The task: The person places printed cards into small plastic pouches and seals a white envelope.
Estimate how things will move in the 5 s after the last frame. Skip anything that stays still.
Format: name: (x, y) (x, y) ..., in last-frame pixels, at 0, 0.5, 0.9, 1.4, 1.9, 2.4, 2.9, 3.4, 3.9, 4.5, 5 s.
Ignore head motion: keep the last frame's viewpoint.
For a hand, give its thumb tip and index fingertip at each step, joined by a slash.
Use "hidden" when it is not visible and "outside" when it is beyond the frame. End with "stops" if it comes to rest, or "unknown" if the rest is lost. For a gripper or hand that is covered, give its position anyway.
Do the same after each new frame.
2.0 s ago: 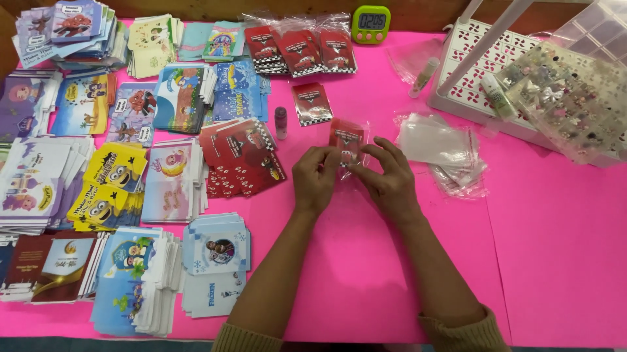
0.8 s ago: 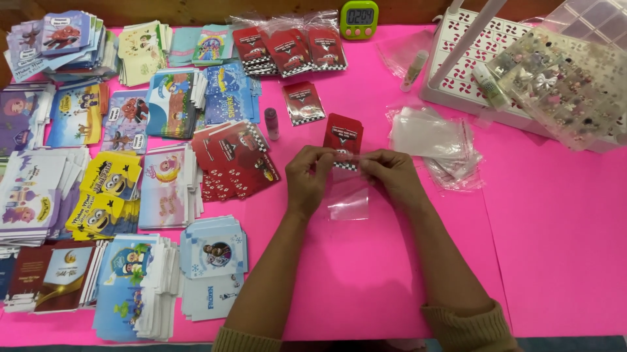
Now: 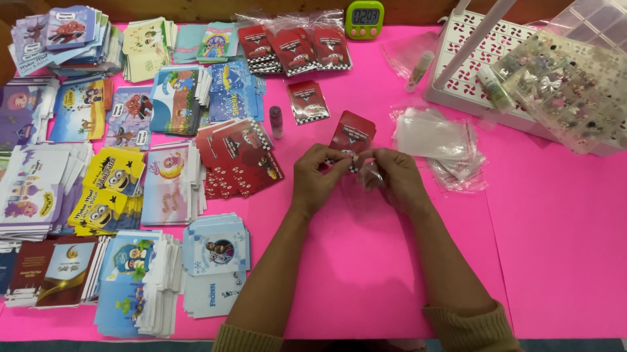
stack of red Cars cards: (351, 138) (344, 125) (338, 119) (341, 125) (341, 127) (342, 125) (344, 130) (346, 138) (346, 139) (350, 145) (354, 148)
clear plastic pouch: (363, 188) (344, 192) (345, 201) (348, 190) (351, 197) (346, 189) (360, 186) (365, 190) (366, 190) (368, 191) (365, 196)
left hand: (350, 161)/(347, 157) (350, 159)/(344, 140) (333, 152)/(342, 128) (348, 160)/(347, 140) (337, 150)/(350, 137) (342, 155)/(348, 142) (337, 159)/(314, 125) (342, 156)/(334, 126) (341, 156)/(341, 135) (345, 158)/(349, 142) (346, 158)/(350, 161)
right hand: (376, 152)/(363, 158) (347, 177)/(346, 153) (350, 183)/(361, 150) (354, 171)/(371, 140) (353, 179)/(365, 147) (354, 172)/(364, 144) (359, 164)/(365, 151) (362, 160)/(365, 152) (365, 161)/(367, 154) (363, 161)/(367, 154) (355, 173)/(363, 142)

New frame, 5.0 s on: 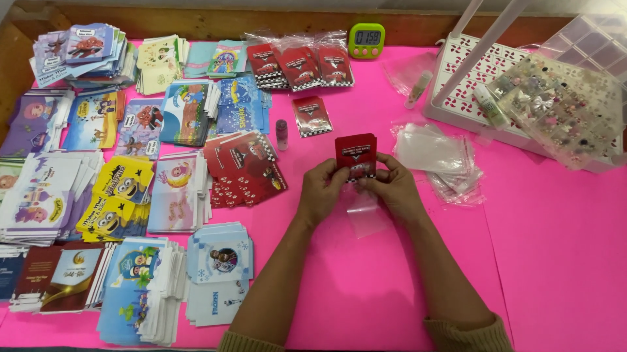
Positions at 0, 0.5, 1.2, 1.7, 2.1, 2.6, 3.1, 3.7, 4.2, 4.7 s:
stack of red Cars cards: (356, 159) (351, 171) (352, 170) (353, 168) (353, 169) (355, 170) (356, 174) (355, 177) (358, 181) (358, 182)
left hand: (347, 169)/(352, 172) (335, 163)/(332, 140) (336, 162)/(331, 147) (338, 161)/(331, 147) (336, 161)/(331, 148) (339, 163)/(334, 149) (332, 161)/(334, 152) (330, 162)/(335, 155) (336, 163)/(339, 157) (335, 166)/(340, 161)
right hand: (356, 183)/(364, 154) (349, 194)/(350, 168) (347, 197)/(348, 169) (352, 194)/(353, 168) (350, 198)/(350, 171) (351, 191)/(354, 165) (355, 183)/(354, 167) (357, 185)/(357, 167) (357, 183)/(358, 163) (360, 182)/(361, 162)

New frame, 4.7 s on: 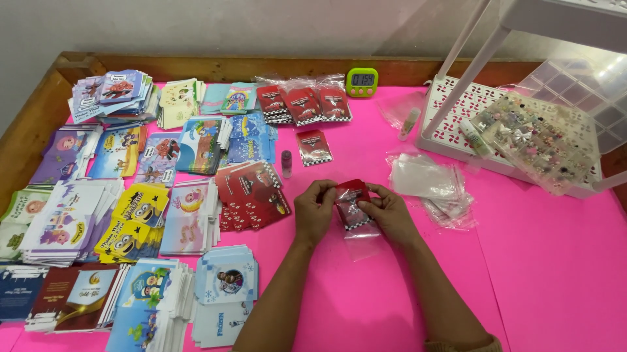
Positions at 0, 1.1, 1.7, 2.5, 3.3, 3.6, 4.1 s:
stack of red Cars cards: (355, 204) (360, 218) (360, 214) (359, 211) (360, 218) stops
clear plastic pouch: (362, 229) (364, 232) (363, 222) (360, 216) stops
left hand: (333, 189)/(337, 185) (351, 198)/(348, 197) (346, 197)/(347, 193) (345, 192)/(345, 188) (354, 199)/(349, 196) (356, 205)/(350, 201) (354, 204)/(353, 200)
right hand: (356, 205)/(357, 186) (356, 207)/(359, 188) (353, 217)/(355, 187) (350, 221)/(348, 191) (352, 220)/(351, 188) (352, 221)/(352, 188) (355, 215)/(353, 189)

